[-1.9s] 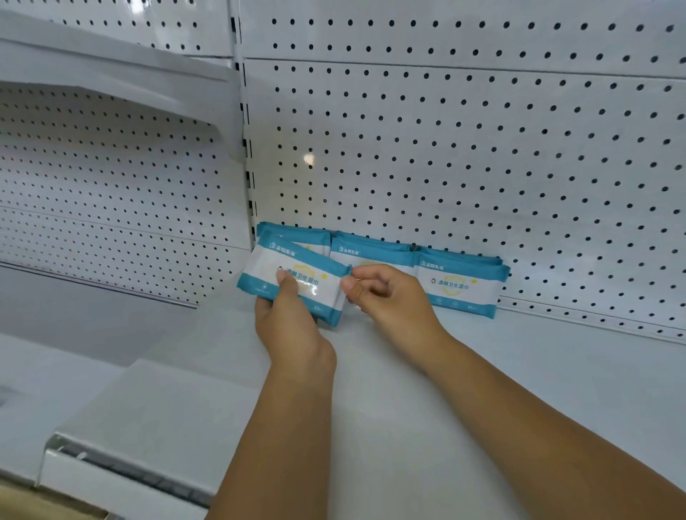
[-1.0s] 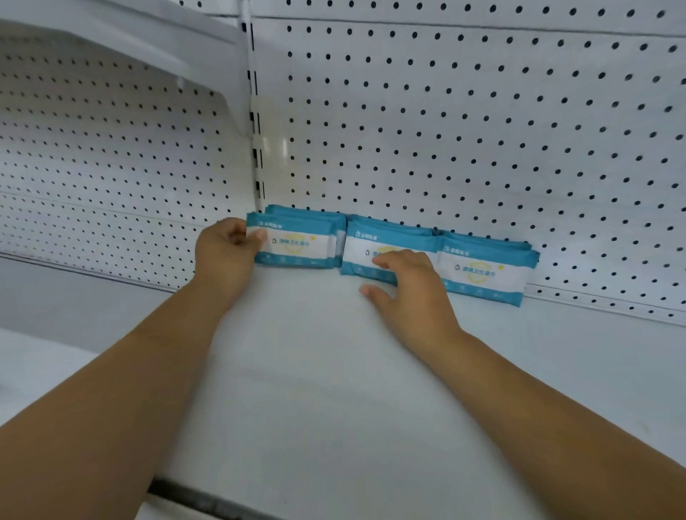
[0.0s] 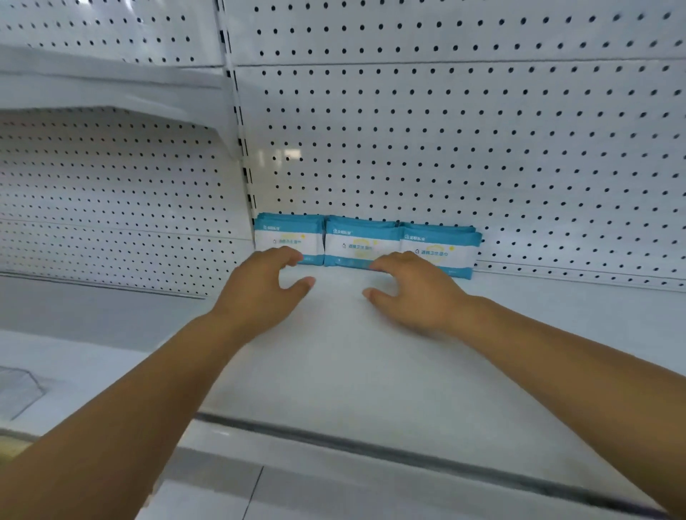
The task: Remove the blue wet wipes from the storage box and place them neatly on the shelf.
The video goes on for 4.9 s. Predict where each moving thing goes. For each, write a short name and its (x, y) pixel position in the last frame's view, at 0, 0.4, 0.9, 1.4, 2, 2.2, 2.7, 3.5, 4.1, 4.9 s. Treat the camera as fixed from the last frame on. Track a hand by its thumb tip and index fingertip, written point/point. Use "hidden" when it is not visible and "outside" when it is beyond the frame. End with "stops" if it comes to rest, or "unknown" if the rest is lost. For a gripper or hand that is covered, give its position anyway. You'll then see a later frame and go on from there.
left hand: (309, 276)/(300, 257) (452, 340)/(427, 302) outside outside outside outside outside outside unknown
right hand: (365, 289)/(369, 264) (516, 344)/(513, 307) outside unknown

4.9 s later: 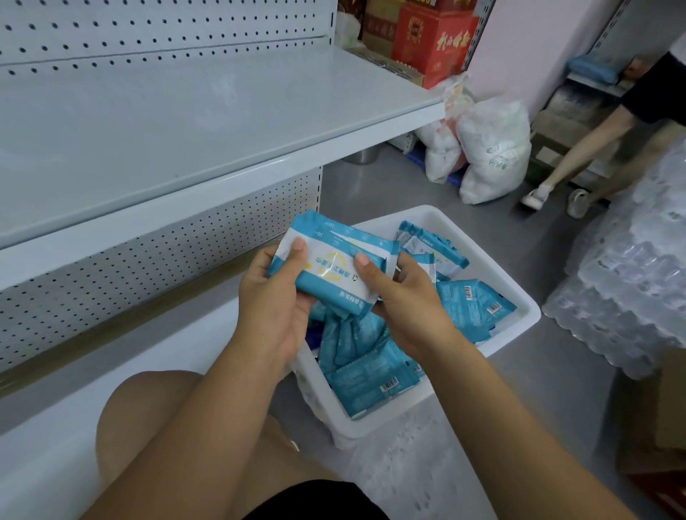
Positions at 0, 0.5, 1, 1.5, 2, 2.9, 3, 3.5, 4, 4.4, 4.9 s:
blue wet wipes pack: (332, 268) (219, 141) outside outside outside outside outside outside outside outside outside
blue wet wipes pack: (359, 241) (162, 144) outside outside outside outside outside outside outside outside outside
left hand: (307, 245)/(306, 242) (199, 129)/(198, 123) outside outside outside outside outside outside outside outside outside
right hand: (360, 260)/(363, 252) (258, 127)/(248, 147) outside outside outside outside outside outside outside outside outside

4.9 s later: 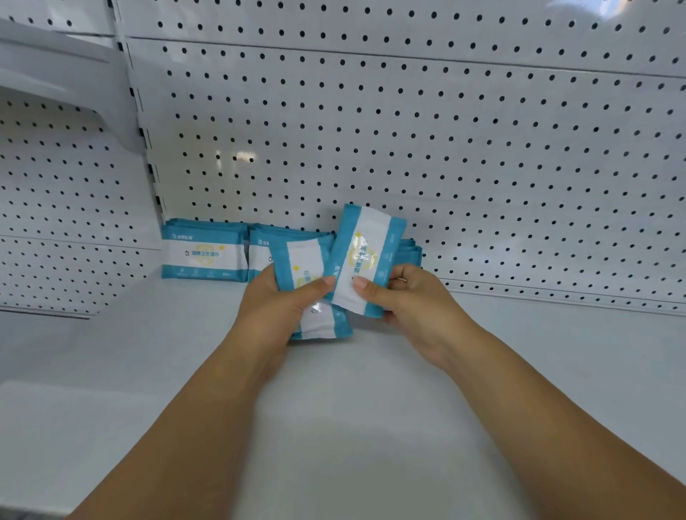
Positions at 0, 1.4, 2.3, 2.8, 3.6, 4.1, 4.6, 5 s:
blue wet wipes pack: (364, 261) (288, 263) stops
blue wet wipes pack: (309, 287) (164, 273) (200, 266) (202, 263) (205, 257) (217, 256) (217, 256) hidden
left hand: (333, 280)/(320, 261) (136, 250)/(146, 258) (197, 267)/(182, 241) (194, 266)/(201, 238) (206, 276)/(186, 240) (321, 312)/(299, 267) outside unknown
right hand: (354, 281)/(365, 276) (306, 265)/(307, 256) (284, 286)/(292, 266) (266, 302)/(273, 283) (267, 303)/(273, 275) (390, 308)/(399, 256) outside unknown

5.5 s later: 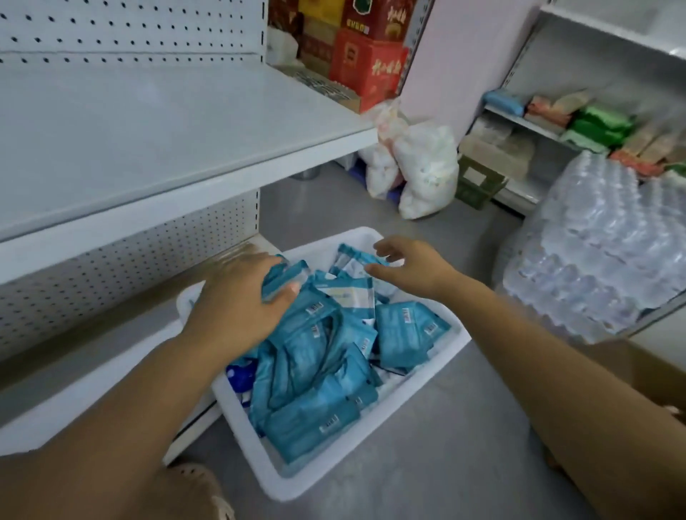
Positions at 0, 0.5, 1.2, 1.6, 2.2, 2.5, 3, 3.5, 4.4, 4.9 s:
blue wet wipes pack: (359, 265) (351, 263) (369, 265) (371, 252) (314, 227) (238, 155) outside outside outside outside
blue wet wipes pack: hidden hidden hidden hidden (280, 226) (210, 167) outside hidden hidden hidden
blue wet wipes pack: hidden hidden hidden hidden hidden (179, 151) outside hidden hidden hidden
left hand: (299, 285)/(284, 268) (288, 320)/(271, 288) (287, 318)/(272, 294) (289, 303)/(271, 282) (301, 205)/(292, 204) (212, 130)/(214, 138) outside unknown
right hand: (366, 268)/(375, 250) (356, 263)/(363, 250) (371, 249)/(385, 257) (371, 231)/(382, 241) (311, 188)/(313, 203) (251, 109)/(248, 136) outside outside outside outside

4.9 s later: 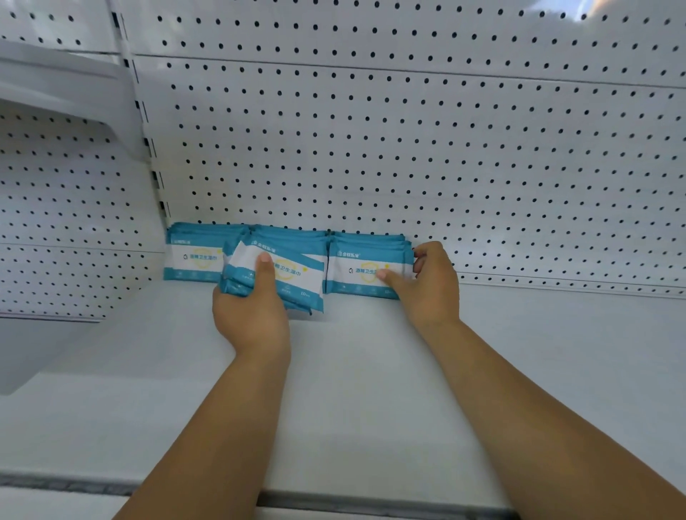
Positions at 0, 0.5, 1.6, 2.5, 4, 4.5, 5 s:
blue wet wipes pack: (277, 272) (322, 270) (287, 262) (297, 247) hidden hidden hidden
blue wet wipes pack: (238, 281) (275, 276) (163, 276) (240, 258) (204, 260) (201, 255) (201, 255)
left hand: (263, 253)/(239, 258) (307, 251)/(304, 251) (126, 264)/(131, 274) (214, 247)/(220, 246) (188, 262)/(151, 233) (256, 288)/(233, 251) (622, 324)/(566, 258)
right hand: (380, 270)/(410, 257) (351, 263)/(357, 264) (296, 264)/(317, 253) (277, 258)/(289, 255) (272, 278)/(278, 254) (356, 270)/(368, 230) outside

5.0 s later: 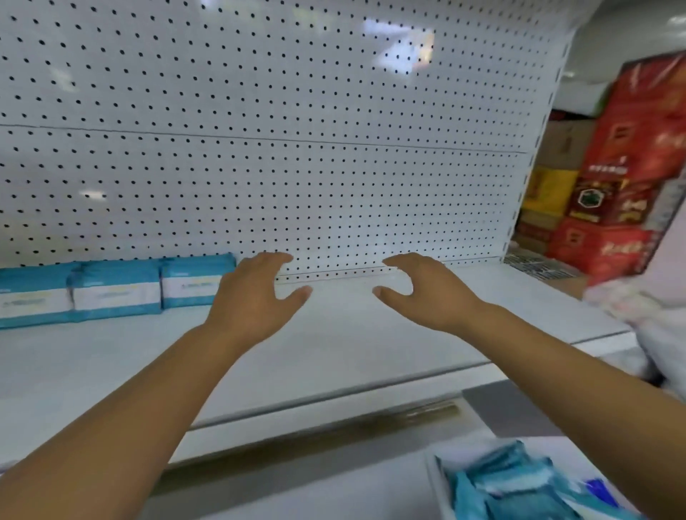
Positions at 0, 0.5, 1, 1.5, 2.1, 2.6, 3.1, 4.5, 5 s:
blue wet wipes pack: hidden outside outside outside outside outside outside (283, 266) (207, 289)
blue wet wipes pack: hidden hidden hidden hidden hidden outside (657, 476) (213, 288) (103, 299)
left hand: (309, 285)/(290, 254) (560, 363)/(534, 324) (594, 512)/(563, 463) outside/(551, 499) outside/(546, 507) (590, 512)/(565, 502) (635, 433)/(634, 436) (202, 278)/(197, 280) (82, 294)/(80, 300)
right hand: (375, 286)/(384, 257) (638, 372)/(645, 349) outside outside outside outside outside (313, 261)/(312, 270) (239, 272)/(243, 283)

